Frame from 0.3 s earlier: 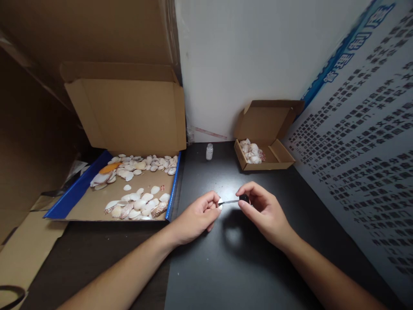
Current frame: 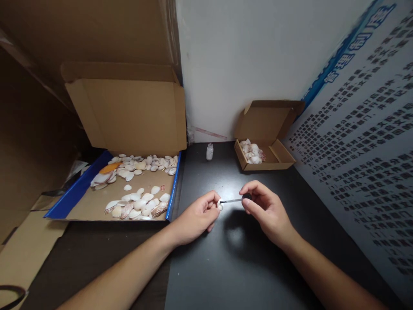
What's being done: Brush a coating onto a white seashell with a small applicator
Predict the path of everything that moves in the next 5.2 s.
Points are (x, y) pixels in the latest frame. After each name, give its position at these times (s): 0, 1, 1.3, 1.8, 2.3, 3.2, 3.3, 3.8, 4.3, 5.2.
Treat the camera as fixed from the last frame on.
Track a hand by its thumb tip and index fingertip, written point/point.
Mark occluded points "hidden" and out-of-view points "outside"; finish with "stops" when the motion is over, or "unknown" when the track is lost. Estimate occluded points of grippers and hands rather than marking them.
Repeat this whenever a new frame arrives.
small white seashell: (220, 205) (220, 205) (220, 206) (220, 205) (220, 205) (221, 203) (220, 203) (219, 202) (217, 200) (215, 194)
left hand: (225, 206)/(219, 210) (224, 206)/(220, 212) (225, 206)/(220, 211) (224, 206)/(220, 211) (225, 207)/(220, 211) (225, 206)/(220, 209) (225, 206)/(220, 209) (223, 206)/(218, 206) (220, 204)/(216, 205) (218, 197)/(216, 198)

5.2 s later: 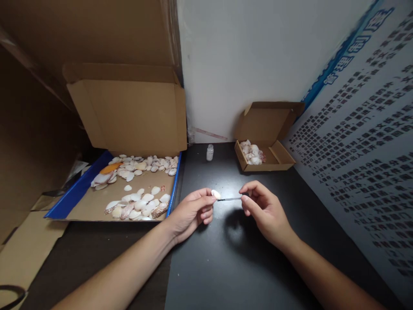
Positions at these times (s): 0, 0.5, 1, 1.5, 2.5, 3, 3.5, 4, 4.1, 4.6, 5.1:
small white seashell: (216, 195) (216, 195) (215, 195) (217, 195) (218, 196) (218, 196) (218, 197) (218, 199) (219, 200) (220, 204) (220, 204)
left hand: (218, 198)/(216, 199) (217, 197)/(216, 199) (217, 196)/(215, 198) (218, 197)/(217, 199) (222, 199)/(218, 201) (222, 199)/(218, 201) (221, 199)/(218, 201) (222, 201)/(219, 203) (223, 203)/(219, 205) (224, 206)/(219, 207) (223, 208)/(218, 208)

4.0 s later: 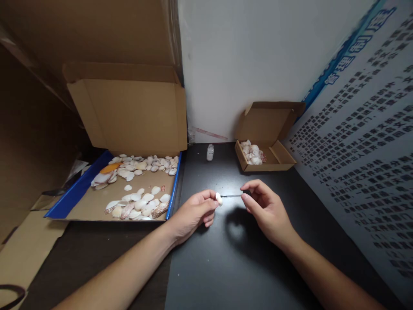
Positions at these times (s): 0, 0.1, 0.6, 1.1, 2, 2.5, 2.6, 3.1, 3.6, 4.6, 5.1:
small white seashell: (219, 199) (219, 200) (220, 204) (220, 204) (218, 204) (217, 204) (218, 204) (220, 208) stops
left hand: (222, 201)/(219, 203) (223, 203)/(220, 205) (225, 206)/(219, 207) (223, 208)/(219, 208) (219, 209)/(216, 205) (217, 209)/(216, 208) (217, 210)/(216, 208) (223, 211)/(218, 210) (222, 213)/(218, 211) stops

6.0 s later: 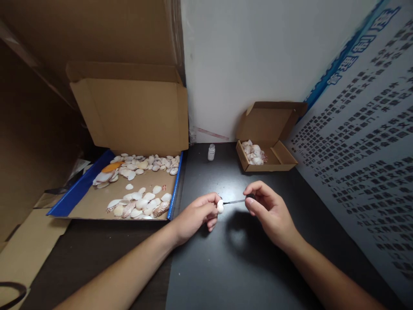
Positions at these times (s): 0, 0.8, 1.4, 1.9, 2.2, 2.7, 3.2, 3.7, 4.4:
small white seashell: (220, 207) (221, 206) (221, 206) (221, 206) (220, 206) (220, 207) (224, 206) (219, 197) (219, 201)
left hand: (220, 211)/(219, 209) (220, 211)/(219, 210) (220, 211)/(219, 210) (220, 210)/(219, 209) (221, 210)/(219, 209) (220, 212)/(219, 211) (224, 210)/(222, 209) (219, 201)/(218, 200) (218, 205)/(219, 205)

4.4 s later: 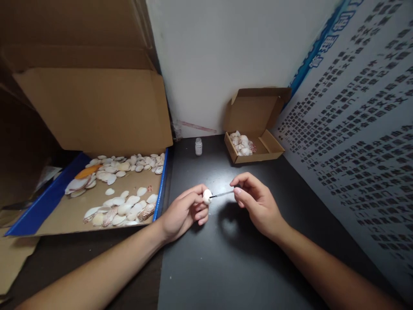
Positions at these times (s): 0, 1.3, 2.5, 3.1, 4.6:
left hand: (206, 201)/(207, 201) (208, 205)/(207, 202) (209, 201)/(207, 202) (213, 203)/(209, 204) (217, 203)/(211, 206)

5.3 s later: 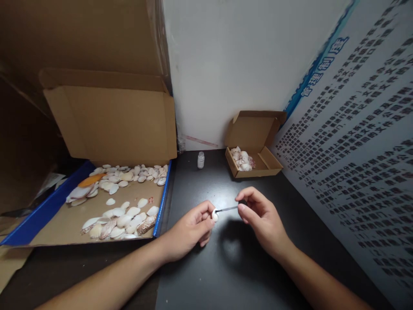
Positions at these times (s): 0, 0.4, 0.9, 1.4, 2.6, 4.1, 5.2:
small white seashell: (215, 214) (214, 214) (214, 216) (213, 215) (210, 212) (209, 208) (210, 207)
left hand: (218, 219)/(213, 222) (218, 219)/(213, 221) (216, 222)/(212, 222) (214, 221)/(210, 221) (211, 217)/(208, 216) (209, 213)/(206, 214) (210, 211)/(208, 213)
right hand: (237, 205)/(238, 204) (239, 203)/(238, 203) (236, 200)/(237, 203) (236, 199)/(237, 203) (233, 205)/(234, 205) (231, 212)/(231, 209) (234, 209)/(233, 208)

